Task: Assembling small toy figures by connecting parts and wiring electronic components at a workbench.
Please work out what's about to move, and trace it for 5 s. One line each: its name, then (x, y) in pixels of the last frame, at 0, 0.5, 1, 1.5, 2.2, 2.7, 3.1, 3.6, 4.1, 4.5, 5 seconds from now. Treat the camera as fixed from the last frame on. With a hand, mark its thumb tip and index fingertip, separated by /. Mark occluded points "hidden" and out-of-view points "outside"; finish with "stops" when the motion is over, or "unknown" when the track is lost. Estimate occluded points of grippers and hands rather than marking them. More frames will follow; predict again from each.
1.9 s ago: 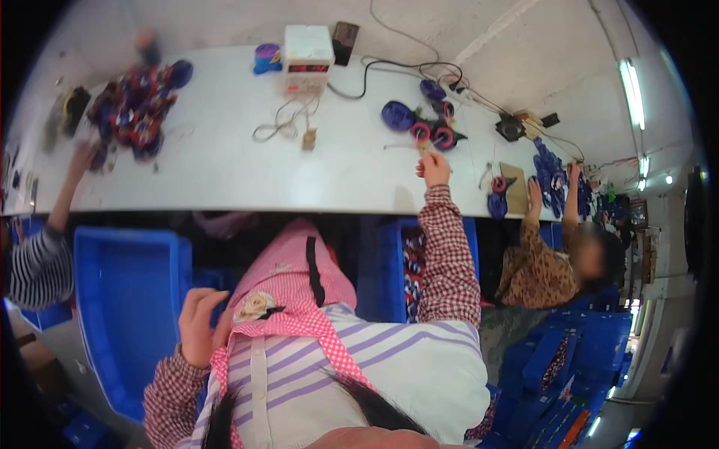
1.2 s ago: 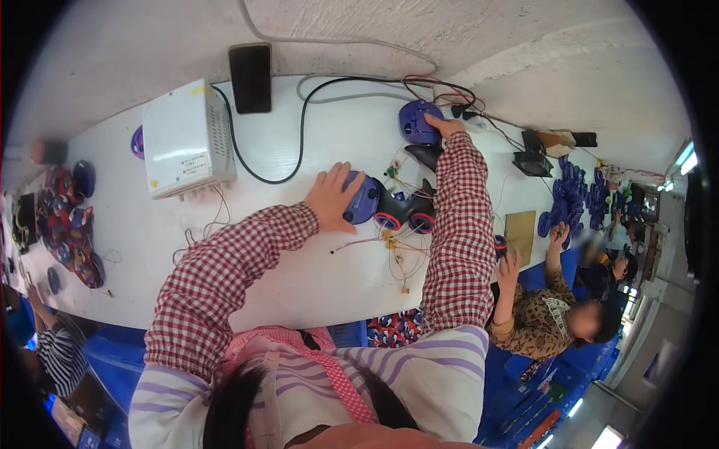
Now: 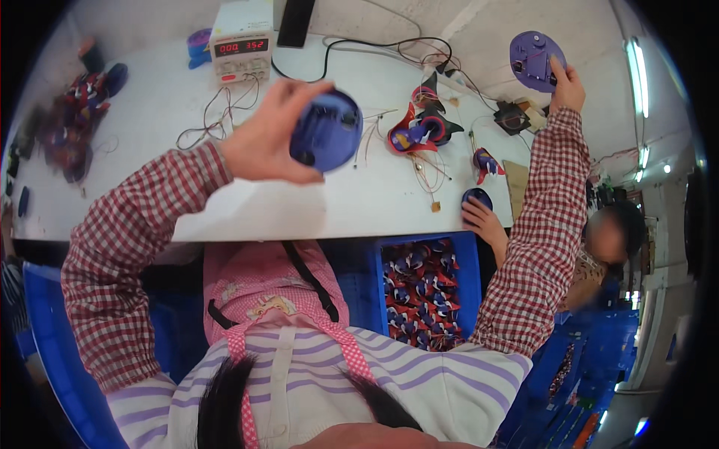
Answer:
round purple toy base: (326, 131) (176, 160) (140, 200) (252, 178) (391, 243) (335, 188) (291, 149) (296, 159) (287, 164) (302, 161) (285, 164)
round purple toy base: (537, 61) (485, 82) (395, 87) (401, 95) stops
purple horned toy head with red collar: (411, 134) (358, 183) (252, 209) (271, 192) (285, 179) (165, 165) (157, 161) (157, 179) (159, 173) stops
wired battery test probe: (238, 130) (238, 130) (238, 130) (238, 130) (238, 130) (238, 130) (238, 130) (238, 130) (245, 122) (310, 95) (289, 154)
wire harness with small circuit boards: hidden (318, 167) (171, 216) stops
left hand: (309, 175)/(329, 80) (178, 232)/outside (148, 244)/(130, 128) (259, 223)/(261, 138) (297, 200)/(282, 152) (186, 168)/(152, 152) (172, 163)/(140, 155) (159, 188)/(132, 176) (249, 169)/(242, 153) (288, 143)/(277, 144) (265, 152)/(259, 151)
right hand: (551, 55)/(554, 57) (488, 70)/(499, 77) (405, 91)/(408, 84) (299, 157)/(286, 128) (391, 224)/(378, 217) (317, 182)/(314, 194) (295, 175)/(274, 174) (319, 149)/(319, 144) (253, 130)/(261, 112) (307, 92)/(316, 91) (291, 161)/(296, 145)

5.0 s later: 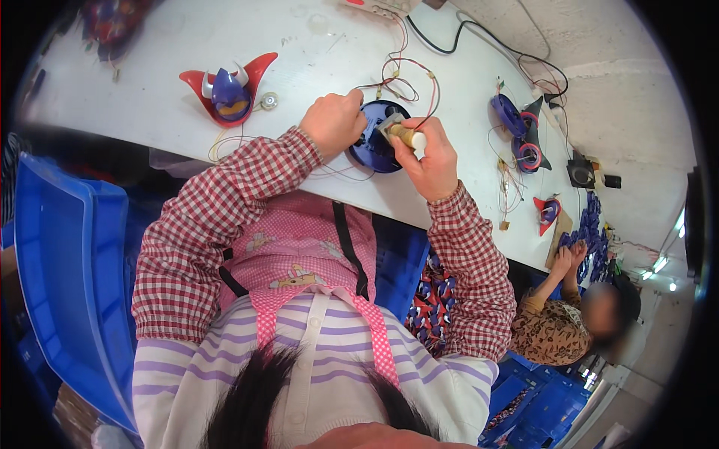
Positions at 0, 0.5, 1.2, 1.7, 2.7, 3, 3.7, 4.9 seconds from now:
wired battery test probe: (402, 135) (388, 142) (392, 137) stops
wire harness with small circuit boards: (227, 146) (227, 146) (227, 146) (227, 146) (271, 169) (270, 173) (242, 170) (227, 159)
left hand: (360, 113)/(351, 108) (359, 113)/(357, 102) (212, 151)/(180, 130) (189, 148)/(174, 135) (252, 221)/(270, 203) (251, 224)/(264, 206) (256, 218)/(268, 206) (235, 209)/(260, 191)
right hand: (394, 139)/(408, 127) (381, 152)/(389, 137) (408, 169)/(427, 144) (266, 161)/(264, 145) (266, 122)/(269, 115) (260, 121)/(264, 113) (262, 222)/(254, 205) (258, 235)/(253, 217)

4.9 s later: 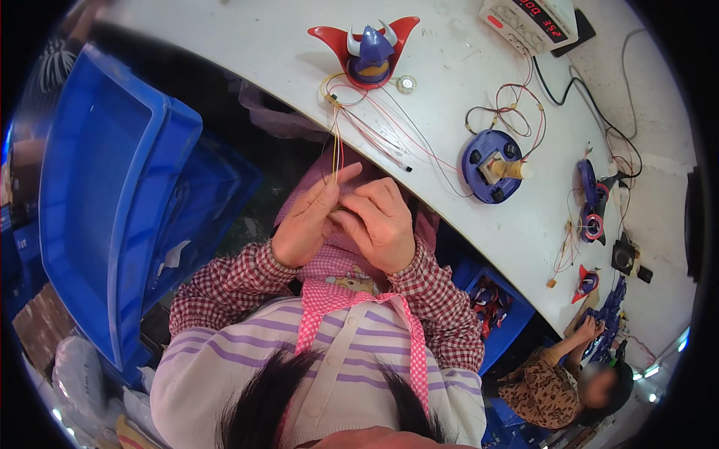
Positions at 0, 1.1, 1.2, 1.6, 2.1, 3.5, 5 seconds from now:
wire harness with small circuit boards: (337, 126) (327, 111) (326, 111) (327, 115) (326, 111) (343, 148) (324, 107)
left hand: (327, 181)/(355, 172) (313, 195)/(320, 194) (312, 198)/(318, 196) (317, 202)/(328, 195) (331, 198)/(339, 194) (343, 219)/(348, 209) (341, 201)/(345, 190)
right hand: (341, 216)/(346, 196) (407, 94)/(414, 92) (407, 94)/(415, 92) (428, 125)/(437, 109) (370, 162)/(381, 142) (335, 104)/(349, 99) (412, 97)/(410, 78)

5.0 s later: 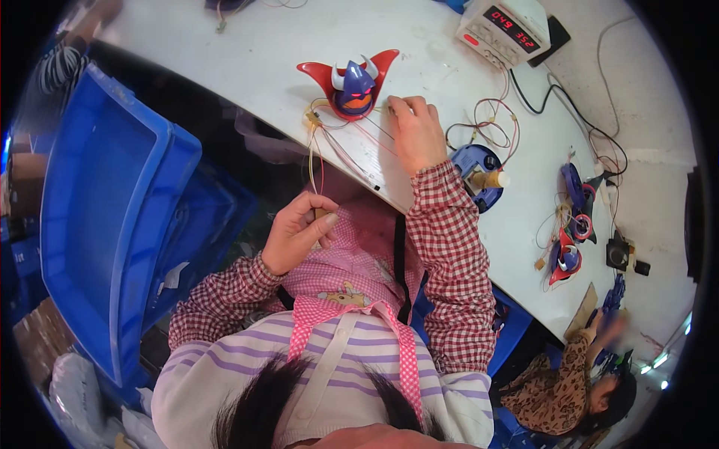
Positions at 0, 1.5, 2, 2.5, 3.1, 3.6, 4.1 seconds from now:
wired battery test probe: (489, 180) (489, 180) (489, 180) (489, 180) (489, 180) (484, 179) (532, 183)
left hand: (331, 220)/(334, 210) (315, 204)/(302, 180) (325, 200)/(326, 192) (333, 199)/(335, 195) (350, 223)/(350, 186) (454, 211)/(466, 139) (393, 137)/(358, 87)
right hand: (394, 119)/(392, 101) (385, 121)/(390, 112) (389, 128)/(396, 116) (346, 214)/(348, 207) (430, 231)/(463, 211) (468, 175)/(482, 169) (532, 174)/(536, 175)

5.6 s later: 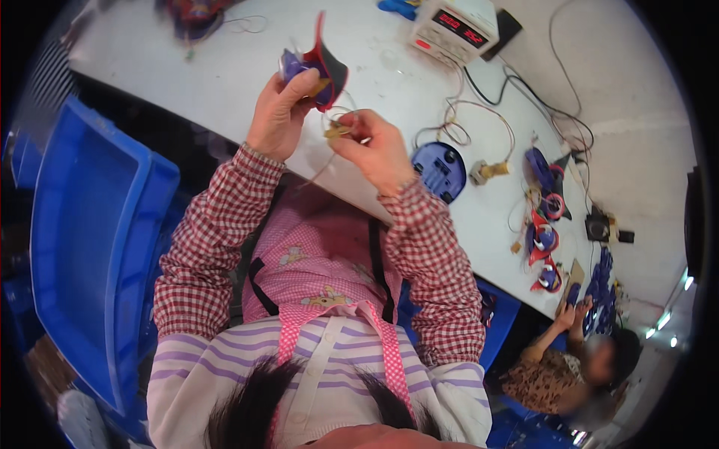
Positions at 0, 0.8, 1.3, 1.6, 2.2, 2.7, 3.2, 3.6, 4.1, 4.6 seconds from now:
round purple toy base: (439, 171) (429, 194) (80, 137) hidden hidden hidden hidden hidden hidden hidden
purple horned toy head with red collar: (313, 74) (448, 157) (71, 112) (77, 148) (97, 207) stops
purple horned toy head with red collar: (544, 238) (544, 238) (544, 238) (544, 238) (544, 238) (544, 238) (548, 236) (548, 241) (618, 279) (343, 87)
round purple toy base: (534, 242) (534, 242) (534, 242) (534, 242) (534, 242) (534, 242) (534, 242) (544, 252) (575, 348) (452, 209)
wire harness with small circuit boards: hidden hidden hidden hidden hidden (537, 214) (545, 236) (549, 254) (557, 301) (318, 119)
left hand: (310, 73)/(318, 66) (454, 190)/(435, 134) (117, 109)/(121, 73) (92, 147)/(90, 133) unknown
right hand: (334, 145)/(342, 126) (451, 181)/(471, 168) (348, 169)/(373, 70) (343, 190)/(345, 164) (575, 213)/(574, 209) (568, 213)/(565, 214) (547, 249)/(545, 248) (543, 242)/(539, 239) (584, 317)/(580, 304) (465, 216)/(463, 214)

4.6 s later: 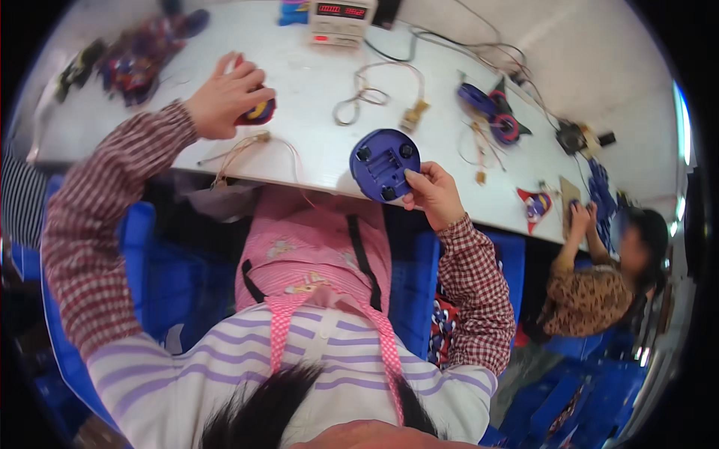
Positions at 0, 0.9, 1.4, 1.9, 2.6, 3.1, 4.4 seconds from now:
wired battery test probe: (415, 116) (418, 117) (378, 136) (370, 152) (368, 147) stops
purple horned toy head with red collar: (254, 103) (240, 99) stops
round purple toy base: (385, 165) (363, 146) (363, 150) (366, 153) (357, 147) stops
left hand: (232, 119)/(274, 94) (349, 134)/(338, 125) (346, 136)/(342, 127) (345, 137)/(343, 132) (238, 200)/(225, 187) (214, 190)/(217, 192) (231, 193)/(242, 194)
right hand: (409, 171)/(409, 171) (406, 114)/(420, 109) (372, 147)/(381, 132) (363, 164)/(369, 146) (346, 194)/(353, 169) (259, 145)/(263, 133) (251, 190)/(252, 179)

